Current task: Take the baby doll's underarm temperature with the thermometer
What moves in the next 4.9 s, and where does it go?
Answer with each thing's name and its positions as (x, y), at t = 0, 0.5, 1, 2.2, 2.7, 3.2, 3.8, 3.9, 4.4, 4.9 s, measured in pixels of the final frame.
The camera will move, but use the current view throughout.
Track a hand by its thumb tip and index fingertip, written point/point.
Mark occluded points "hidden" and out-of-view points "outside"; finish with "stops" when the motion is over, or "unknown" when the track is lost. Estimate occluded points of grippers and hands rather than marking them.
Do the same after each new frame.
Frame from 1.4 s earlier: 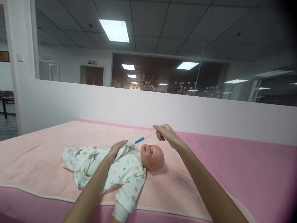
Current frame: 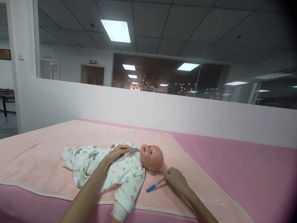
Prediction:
left hand: (131, 150)/(132, 150) (131, 151)/(132, 149) (131, 150)/(132, 149) (128, 147)/(130, 143) (130, 151)/(132, 150) (130, 153)/(134, 151) (131, 152)/(132, 153) (131, 152)/(132, 153) (130, 153)/(132, 150) (130, 153)/(130, 150)
right hand: (166, 172)/(170, 178) (163, 185)/(165, 198) (164, 184)/(166, 191) (132, 156)/(126, 151) (131, 154)/(125, 150) (133, 153)/(128, 150) stops

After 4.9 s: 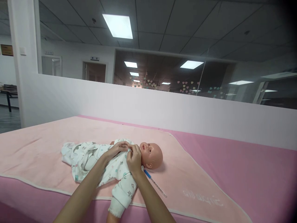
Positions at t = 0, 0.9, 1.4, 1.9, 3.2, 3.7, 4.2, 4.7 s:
left hand: (129, 150)/(129, 147) (128, 149)/(129, 146) (129, 152)/(130, 147) (128, 152)/(129, 148) (121, 157)/(123, 154) (118, 158)/(123, 151) (119, 158)/(124, 151) (120, 156)/(122, 150)
right hand: (132, 151)/(127, 148) (131, 149)/(128, 148) (132, 149)/(130, 148) (131, 151)/(128, 148) (126, 154)/(123, 155) (123, 155)/(123, 154) (124, 154)/(123, 154) (122, 156)/(121, 155)

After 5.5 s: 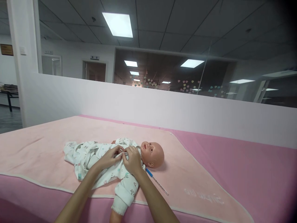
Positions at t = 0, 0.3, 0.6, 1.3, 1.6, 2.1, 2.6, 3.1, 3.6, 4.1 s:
left hand: (123, 154)/(125, 151) (123, 153)/(124, 152) (121, 154)/(124, 151) (120, 157)/(122, 152) (121, 154)/(121, 154) (113, 158)/(115, 154) (107, 160)/(111, 155) (106, 159)/(111, 152) (104, 155)/(107, 155) (107, 159)/(109, 157)
right hand: (124, 153)/(124, 153) (124, 152)/(124, 153) (124, 152)/(124, 153) (124, 153)/(123, 154) (129, 150)/(127, 150) (115, 159)/(110, 158) (110, 162)/(111, 160) (111, 158)/(111, 158) (108, 159)/(106, 159) (109, 158)/(106, 157)

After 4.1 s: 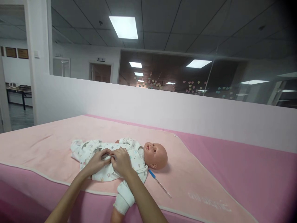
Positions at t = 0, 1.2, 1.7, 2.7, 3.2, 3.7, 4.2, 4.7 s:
glass thermometer with blue end: (159, 183) (159, 183) (159, 183) (159, 183) (160, 176) (157, 173) (164, 177) (165, 177)
right hand: (113, 157)/(110, 156) (112, 157)/(110, 156) (113, 158)/(109, 157) (136, 167)/(129, 163) (161, 173)/(159, 174) (155, 161)/(163, 168) (163, 167)/(163, 178) (161, 169)/(161, 180)

